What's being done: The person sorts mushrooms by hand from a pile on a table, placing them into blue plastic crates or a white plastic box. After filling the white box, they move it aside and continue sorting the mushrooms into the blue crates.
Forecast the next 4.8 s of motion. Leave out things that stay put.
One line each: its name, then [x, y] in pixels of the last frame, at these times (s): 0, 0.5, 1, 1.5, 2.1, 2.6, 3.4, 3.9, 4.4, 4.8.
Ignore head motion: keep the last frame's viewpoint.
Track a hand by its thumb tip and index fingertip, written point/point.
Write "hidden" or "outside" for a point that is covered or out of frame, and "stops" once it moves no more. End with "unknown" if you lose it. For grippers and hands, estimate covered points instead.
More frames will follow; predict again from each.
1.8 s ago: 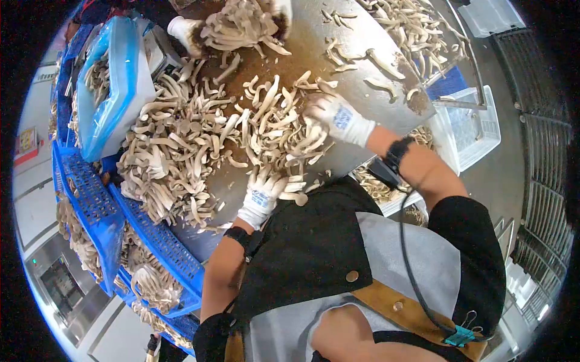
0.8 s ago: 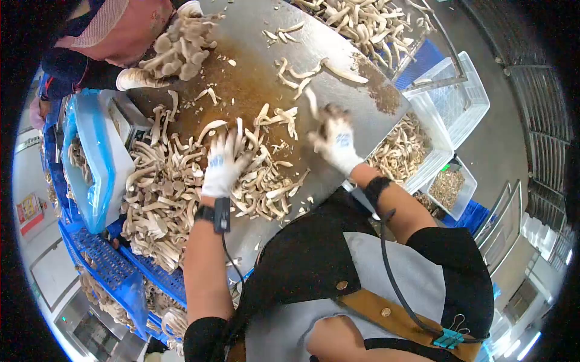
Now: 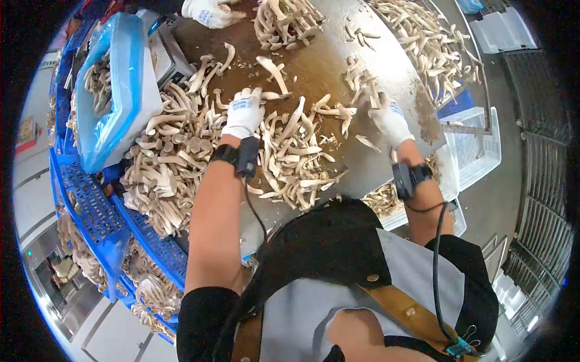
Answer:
large mushroom cluster: hidden hidden hidden hidden hidden hidden hidden hidden [168, 210] [184, 195]
handful of loose mushrooms: [370, 92] [312, 102] [334, 122] [339, 163] [347, 139] [436, 90] hidden hidden hidden hidden
left hand: [261, 106]/[257, 89] [260, 162]/[247, 147] [256, 169]/[245, 156] [266, 161]/[263, 148] [282, 190]/[274, 174] [326, 124]/[292, 94] [252, 183]/[237, 170] [214, 236]/[195, 232] [157, 235]/[150, 231] [183, 225]/[168, 211]
right hand: [370, 112]/[378, 97] [314, 128]/[304, 125] [334, 144]/[334, 131] [334, 182]/[328, 160] [341, 165]/[347, 135] [434, 85]/[424, 80] [327, 182]/[323, 169] [244, 164]/[247, 161] [322, 182]/[319, 161] [198, 207]/[193, 186]

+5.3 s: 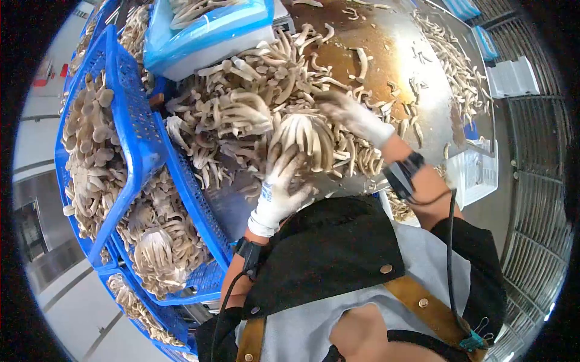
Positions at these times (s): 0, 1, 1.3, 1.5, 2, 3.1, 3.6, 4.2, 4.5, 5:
large mushroom cluster: [302, 138] [342, 176] [356, 176] [389, 157] [316, 121] [369, 55] [287, 87] [244, 76] [224, 81] [278, 55]
left hand: [306, 182]/[301, 154] [317, 191]/[310, 174] [339, 175]/[330, 160] [342, 165]/[327, 139] [295, 152]/[307, 118] [356, 156]/[327, 102] [250, 123]/[288, 87] [216, 113]/[244, 71] [192, 119]/[216, 74] [287, 68]/[259, 50]
right hand: [323, 109]/[316, 96] [348, 147]/[338, 133] [369, 163]/[361, 148] [417, 139]/[396, 127] [377, 169]/[376, 139] [426, 85]/[376, 47] [357, 111]/[362, 74] [280, 119]/[275, 92] [324, 141]/[301, 92] [282, 47]/[272, 34]

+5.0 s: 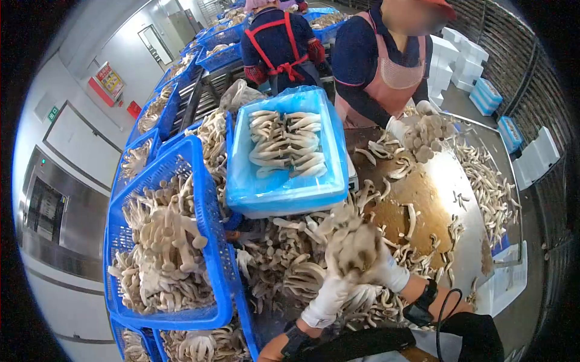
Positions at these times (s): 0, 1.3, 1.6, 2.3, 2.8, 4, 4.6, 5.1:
large mushroom cluster: [352, 243] [306, 152] [308, 161] [297, 167] [286, 173] [286, 173] hidden hidden
long-stemmed mushroom cluster: [304, 279] [304, 279] [304, 279] [304, 279] [308, 277] [385, 286] [373, 304] [412, 300]
left hand: [360, 266]/[338, 236] [300, 147]/[311, 126] [297, 148]/[309, 126] unknown
right hand: [361, 253]/[349, 219] [325, 153]/[305, 138] [321, 163]/[309, 151] unknown

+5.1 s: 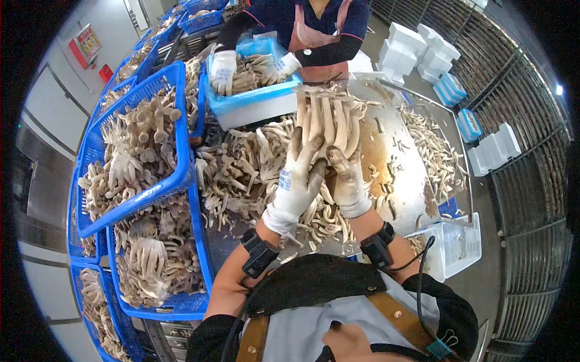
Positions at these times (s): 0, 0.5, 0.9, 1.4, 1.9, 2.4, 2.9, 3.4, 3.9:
long-stemmed mushroom cluster: [328, 122] [328, 134] [319, 144] [263, 150] [269, 162] [305, 148] [306, 172] [287, 154] [279, 154]
left hand: [318, 164]/[317, 137] [311, 180]/[315, 162] [303, 162]/[305, 147] [268, 162]/[272, 144] [267, 193]/[271, 171] [319, 189]/[299, 154] [299, 174]/[292, 163] [309, 182]/[280, 155] [291, 174]/[277, 158]
right hand: [335, 150]/[343, 118] [336, 157]/[332, 135] [314, 174]/[342, 137] [316, 183]/[320, 136] [283, 212]/[298, 135] [328, 165]/[312, 134] [329, 172]/[308, 162] [309, 171]/[299, 155] [294, 176]/[300, 157]

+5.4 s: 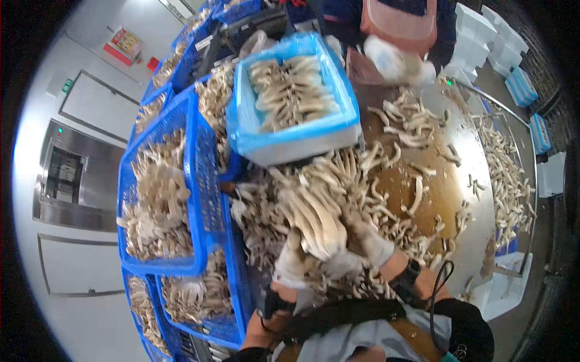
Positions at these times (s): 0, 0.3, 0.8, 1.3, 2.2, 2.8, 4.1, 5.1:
long-stemmed mushroom cluster: [313, 215] [312, 225] [320, 246] [379, 186] [371, 70] [302, 49] [308, 68] hidden
small white-based mushroom cluster: [343, 265] [343, 265] [343, 265] [343, 265] hidden hidden hidden [328, 268]
left hand: [290, 231]/[311, 212] [313, 245]/[313, 224] [321, 261]/[312, 243] [366, 229]/[349, 181] [326, 62]/[318, 60] [330, 74]/[324, 75] [319, 83]/[319, 81] [299, 277]/[281, 259]
right hand: [342, 234]/[332, 208] [330, 259]/[336, 222] [333, 273]/[345, 231] [357, 223]/[371, 180] [368, 101]/[363, 72] [310, 64]/[301, 37] [315, 65]/[324, 66] [349, 273]/[338, 251]

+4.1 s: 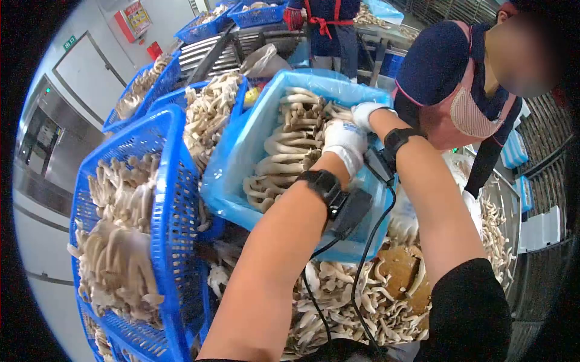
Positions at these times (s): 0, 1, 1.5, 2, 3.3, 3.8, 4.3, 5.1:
small white-based mushroom cluster: hidden [326, 356] [356, 338] [342, 346] [354, 343] [415, 261] [408, 250] [408, 250]
small bunch of long mushrooms: hidden hidden hidden hidden hidden [291, 326] [314, 348] [385, 333]
left hand: [356, 143]/[355, 138] [286, 357]/[265, 335] [297, 356]/[291, 334] [312, 352]/[323, 340] [263, 361]/[256, 346] [283, 334]/[281, 311] outside/[322, 353] [311, 345]/[324, 333]
right hand: [352, 114]/[359, 116] [345, 359]/[336, 341] [367, 348]/[379, 324] [343, 352]/[342, 343] [359, 347]/[352, 342] [390, 292]/[405, 280] [369, 337]/[371, 321] [376, 355]/[393, 339]

